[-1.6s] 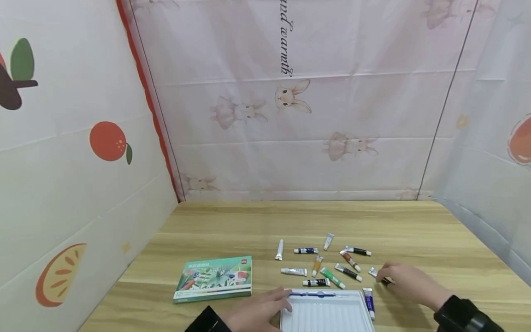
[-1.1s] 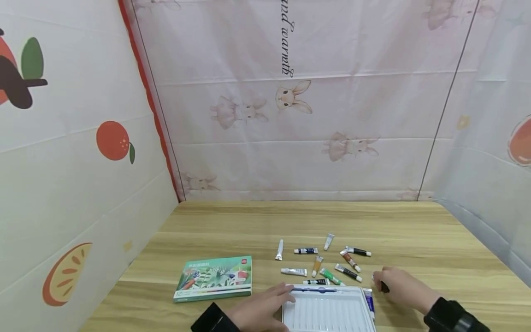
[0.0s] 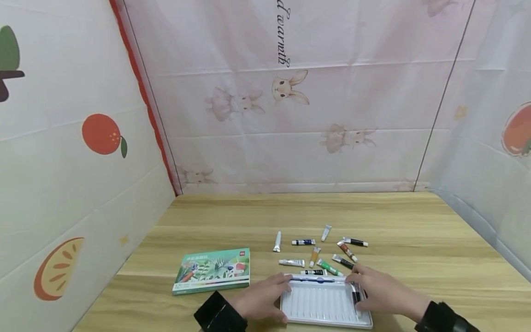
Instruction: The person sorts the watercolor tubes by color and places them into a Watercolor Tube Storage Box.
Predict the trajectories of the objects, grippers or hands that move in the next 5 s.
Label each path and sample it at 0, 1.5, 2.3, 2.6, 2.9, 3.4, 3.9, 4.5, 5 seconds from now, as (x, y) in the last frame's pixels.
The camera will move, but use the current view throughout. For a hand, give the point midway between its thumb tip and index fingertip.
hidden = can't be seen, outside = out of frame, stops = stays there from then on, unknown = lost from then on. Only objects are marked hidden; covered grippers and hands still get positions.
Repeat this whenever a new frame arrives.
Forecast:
right hand: (344, 294) (345, 300) (352, 301) (352, 301) (351, 302) (350, 303) (361, 285) (365, 291) (370, 295)

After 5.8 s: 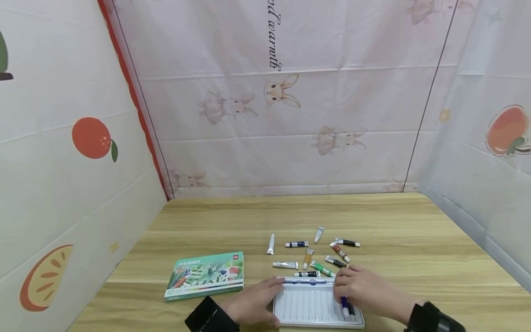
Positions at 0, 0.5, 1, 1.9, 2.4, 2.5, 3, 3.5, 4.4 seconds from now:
dark olive paint tube: (337, 263) (337, 263) (337, 263) (337, 263) (336, 263) (336, 263) (341, 265) (339, 283) (336, 305)
right hand: (337, 300) (334, 311) (334, 310) (333, 295) (333, 263) (332, 264) (336, 266) (335, 284) (327, 305)

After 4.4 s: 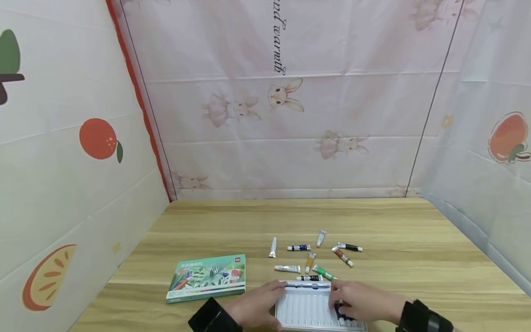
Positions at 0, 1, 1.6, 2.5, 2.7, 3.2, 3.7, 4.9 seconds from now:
black paint tube: (350, 247) (350, 247) (350, 247) (349, 247) (351, 249) (359, 265) (348, 274) (331, 308)
right hand: (329, 310) (332, 314) (332, 312) (344, 253) (345, 254) (355, 265) (339, 273) (320, 300)

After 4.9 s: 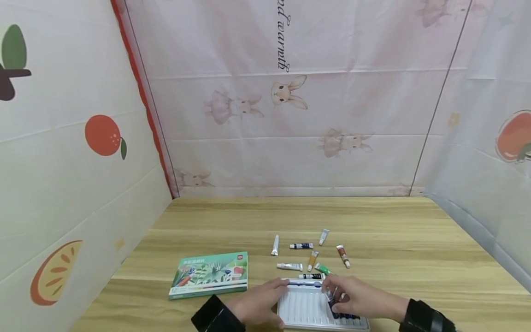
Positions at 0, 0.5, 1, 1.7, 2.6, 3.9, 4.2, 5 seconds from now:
dark green paint tube: (312, 276) (312, 276) (312, 276) (312, 276) (308, 275) (324, 310) (325, 311) (330, 307)
right hand: (322, 299) (327, 305) (327, 312) (328, 312) (305, 275) (316, 309) (318, 308) (323, 311)

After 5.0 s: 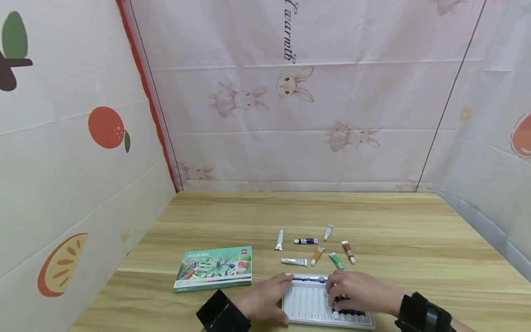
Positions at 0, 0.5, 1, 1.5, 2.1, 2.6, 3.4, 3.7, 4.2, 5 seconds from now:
pale gray paint tube: (294, 262) (294, 262) (294, 262) (294, 262) (292, 269) (294, 273) (319, 293) (328, 308) stops
right hand: (327, 307) (328, 309) (319, 283) (293, 263) (291, 267) (292, 272) (315, 294) (320, 307) stops

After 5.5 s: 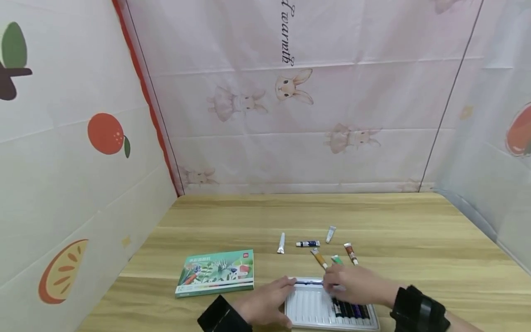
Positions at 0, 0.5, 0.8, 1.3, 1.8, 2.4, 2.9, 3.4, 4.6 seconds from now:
light gray paint tube: (330, 234) (329, 237) (335, 243) (334, 251) (315, 282) (322, 311) stops
right hand: (325, 291) (330, 238) (330, 243) (328, 252) (309, 286) (314, 313) (317, 314) (317, 316) (318, 305)

